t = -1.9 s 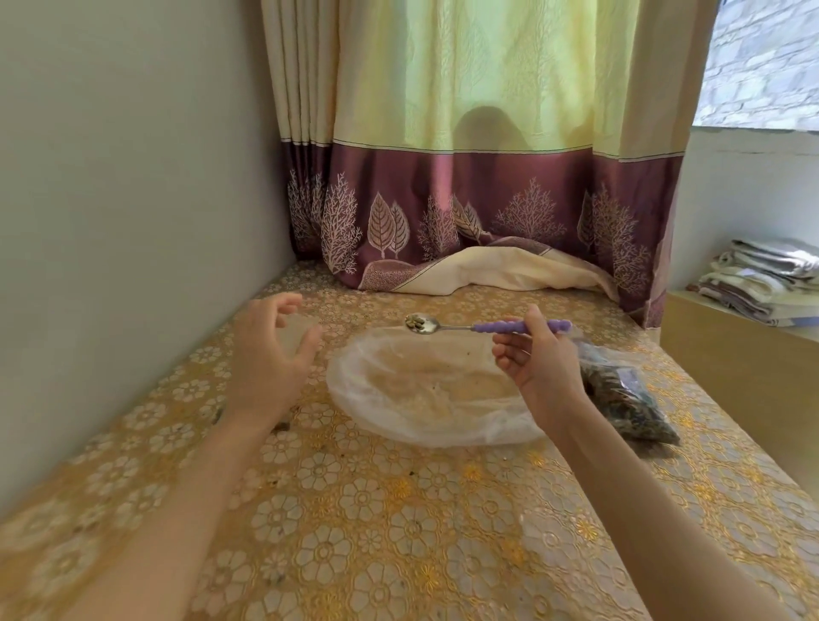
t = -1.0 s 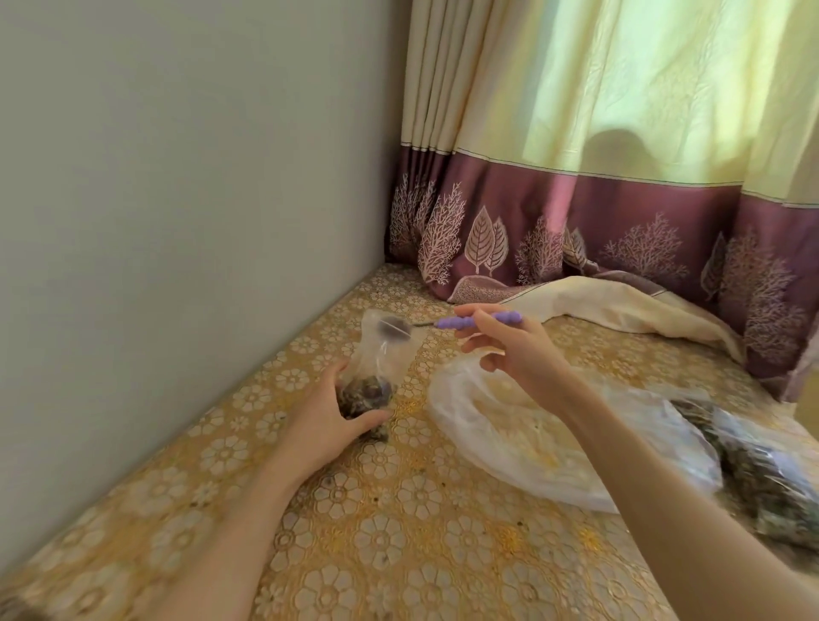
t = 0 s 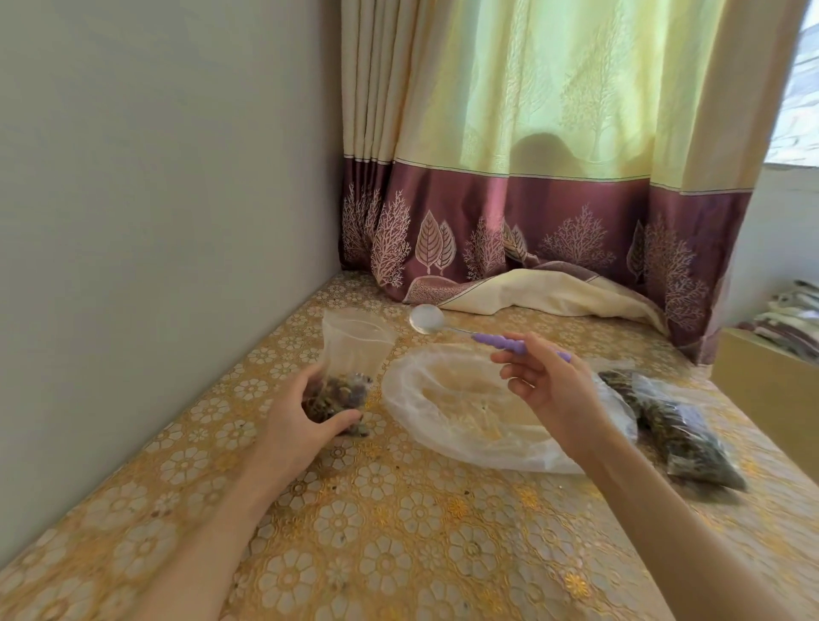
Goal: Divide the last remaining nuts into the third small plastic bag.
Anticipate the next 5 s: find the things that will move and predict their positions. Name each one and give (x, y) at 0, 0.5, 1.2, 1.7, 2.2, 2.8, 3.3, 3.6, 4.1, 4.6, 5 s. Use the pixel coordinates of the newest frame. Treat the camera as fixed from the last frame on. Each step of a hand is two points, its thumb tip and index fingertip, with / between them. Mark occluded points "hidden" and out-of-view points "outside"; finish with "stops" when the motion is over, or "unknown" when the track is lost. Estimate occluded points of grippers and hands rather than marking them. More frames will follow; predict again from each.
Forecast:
metal spoon with purple handle: (486, 338) (549, 426) hidden hidden hidden hidden hidden hidden hidden hidden hidden
half-full small bag of nuts: (343, 379) (415, 415) (494, 463) (499, 469) (506, 466) (506, 472) (508, 479) (515, 478) (524, 474) stops
left hand: (364, 414)/(330, 359) (437, 460)/(423, 402) (505, 497)/(496, 428) (480, 433)/(495, 438) (483, 405)/(505, 403) (488, 415)/(485, 409) (495, 432)/(514, 425) (491, 408)/(512, 414) (490, 407)/(511, 406) (485, 408)/(509, 412) (495, 410)/(500, 420)
right hand: (522, 333)/(498, 348) (573, 418)/(562, 429) (506, 459)/(522, 428) (543, 452)/(538, 442) (571, 411)/(540, 407) (539, 450)/(516, 429) (543, 446)/(525, 430) (551, 434)/(538, 424) (568, 414)/(549, 412) (570, 417)/(553, 419) (561, 425)/(546, 426)

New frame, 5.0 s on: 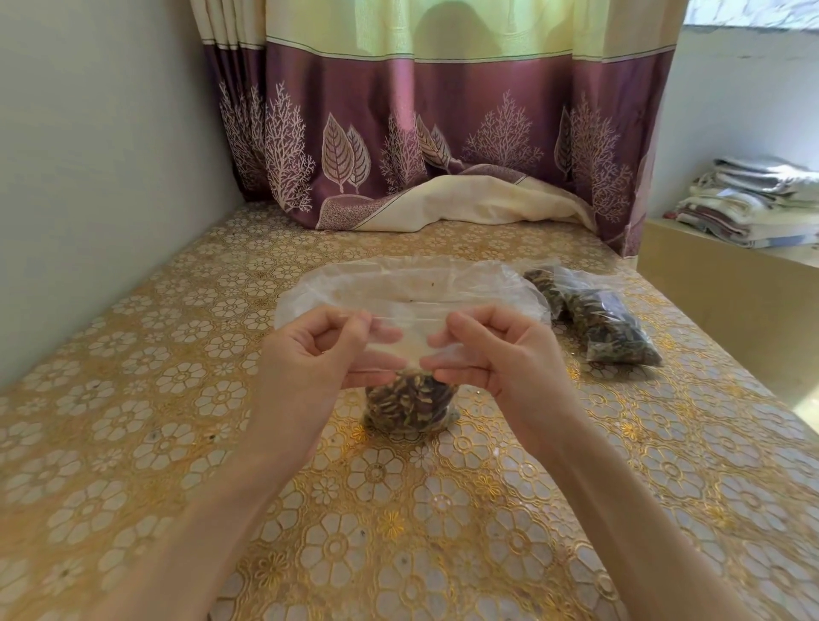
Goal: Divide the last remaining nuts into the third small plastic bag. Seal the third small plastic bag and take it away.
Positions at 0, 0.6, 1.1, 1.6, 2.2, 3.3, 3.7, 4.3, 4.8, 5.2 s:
half-full small bag of nuts: (409, 382) (410, 385) (411, 389) (412, 392) (414, 399) (415, 376) (409, 373) (394, 404) (410, 380) (571, 318)
full small bag of nuts: (610, 327) (610, 327) (610, 327) (610, 327) (610, 327) (610, 327) (602, 309) (593, 319) (600, 304) outside
left hand: (372, 313)/(385, 326) (381, 326)/(382, 327) (393, 331)/(407, 329) (399, 340)/(416, 341) (417, 350)/(429, 343) (378, 336)/(367, 327) (392, 366)/(396, 367) (383, 352)/(388, 379) (390, 343)/(403, 361) (520, 283)/(548, 304)
right hand: (451, 319)/(440, 325) (443, 318)/(432, 332) (435, 331)/(433, 332) (429, 337)/(425, 340) (415, 347)/(410, 344) (482, 298)/(451, 304) (566, 309)/(585, 290) (567, 332)/(591, 313) (577, 333)/(598, 314) (809, 268)/outside

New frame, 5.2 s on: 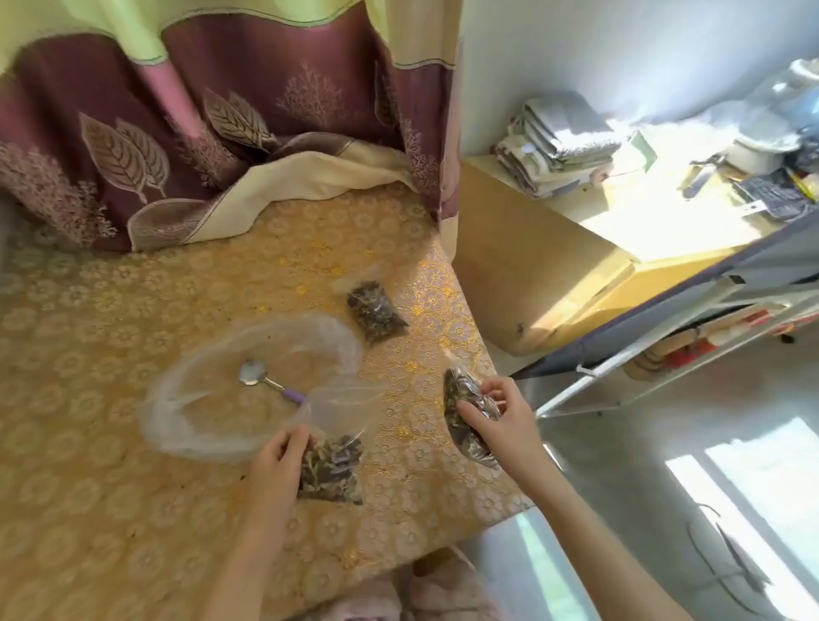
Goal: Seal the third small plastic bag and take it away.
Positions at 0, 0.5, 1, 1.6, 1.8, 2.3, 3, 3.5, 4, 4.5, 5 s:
half-full small bag of nuts: (335, 451) (480, 486) (770, 559) outside outside outside outside outside outside outside outside
full small bag of nuts: (468, 412) (703, 583) outside outside outside outside outside outside outside outside outside
left hand: (306, 427)/(322, 444) (479, 435)/(485, 459) (776, 508)/(764, 536) outside outside outside outside outside outside outside outside
right hand: (455, 403)/(474, 394) (691, 566)/(724, 578) outside outside outside outside outside outside outside outside outside

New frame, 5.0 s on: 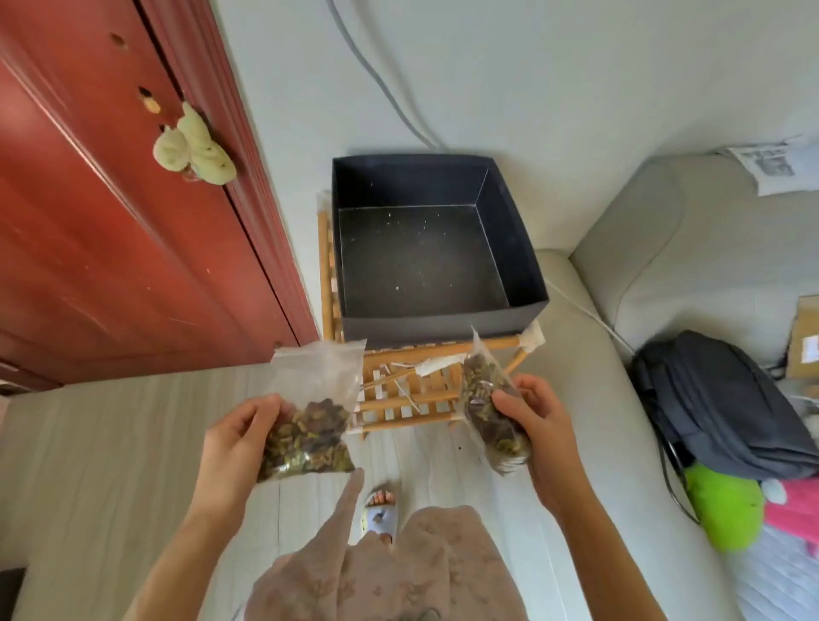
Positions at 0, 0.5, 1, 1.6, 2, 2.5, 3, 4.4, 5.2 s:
half-full small bag of nuts: (310, 420) (397, 261) (396, 294) (393, 280) hidden hidden hidden hidden hidden
full small bag of nuts: (493, 408) (454, 239) (436, 273) (442, 286) hidden hidden hidden hidden hidden
left hand: (278, 397)/(296, 418) (377, 237)/(380, 258) (381, 277)/(384, 284) (310, 256)/(330, 251) (228, 527)/(253, 502) outside outside unknown
right hand: (492, 400)/(497, 390) (445, 247)/(459, 234) (421, 284)/(434, 272) (405, 241)/(401, 248) (322, 267)/(316, 283) (301, 493)/(321, 505) outside unknown

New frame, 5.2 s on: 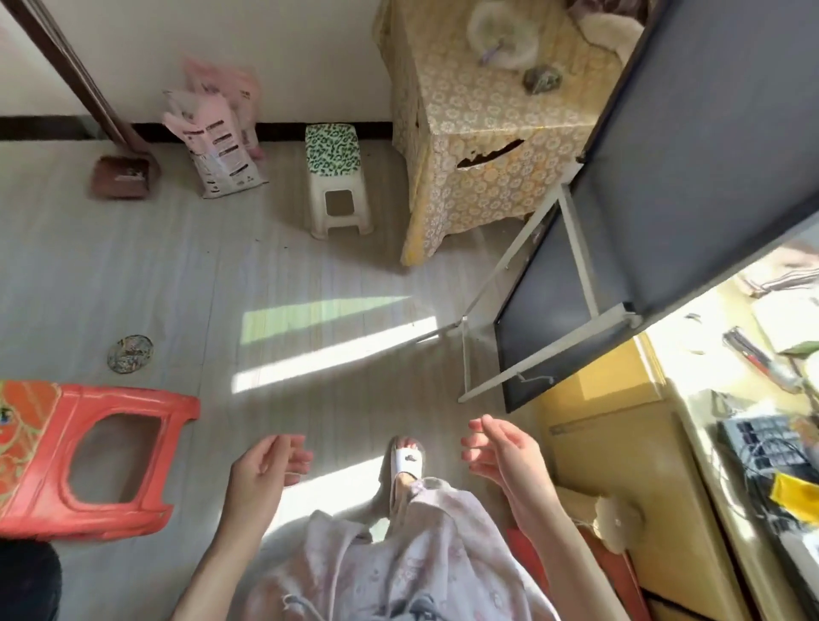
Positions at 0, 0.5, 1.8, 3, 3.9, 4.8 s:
full small bag of nuts: (541, 79) (541, 79) (541, 79) (533, 65) (400, 105) (264, 252)
left hand: (283, 437)/(301, 444) (313, 292)/(329, 294) (387, 24)/(395, 28) (438, 5)/(445, 5) (461, 53)/(453, 56) (423, 237)/(406, 237)
right hand: (480, 418)/(463, 430) (472, 259)/(462, 261) (504, 54)/(495, 65) (526, 61)/(537, 74) (399, 101)/(411, 106) (259, 242)/(269, 271)

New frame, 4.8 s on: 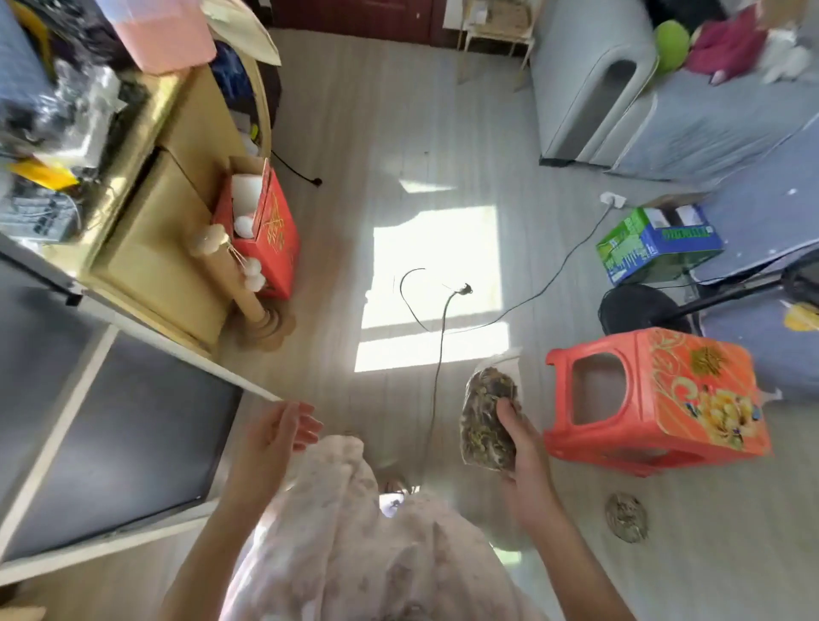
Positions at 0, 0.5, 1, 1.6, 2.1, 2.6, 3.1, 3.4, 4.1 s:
full small bag of nuts: (489, 416) (434, 206) (434, 80) outside outside outside outside outside outside
left hand: (292, 407)/(314, 414) (262, 215)/(276, 226) (315, 81)/(324, 94) outside/(373, 5) outside outside outside outside outside
right hand: (494, 409)/(481, 399) (443, 216)/(438, 230) (439, 100)/(435, 121) outside/(475, 6) outside outside outside outside outside

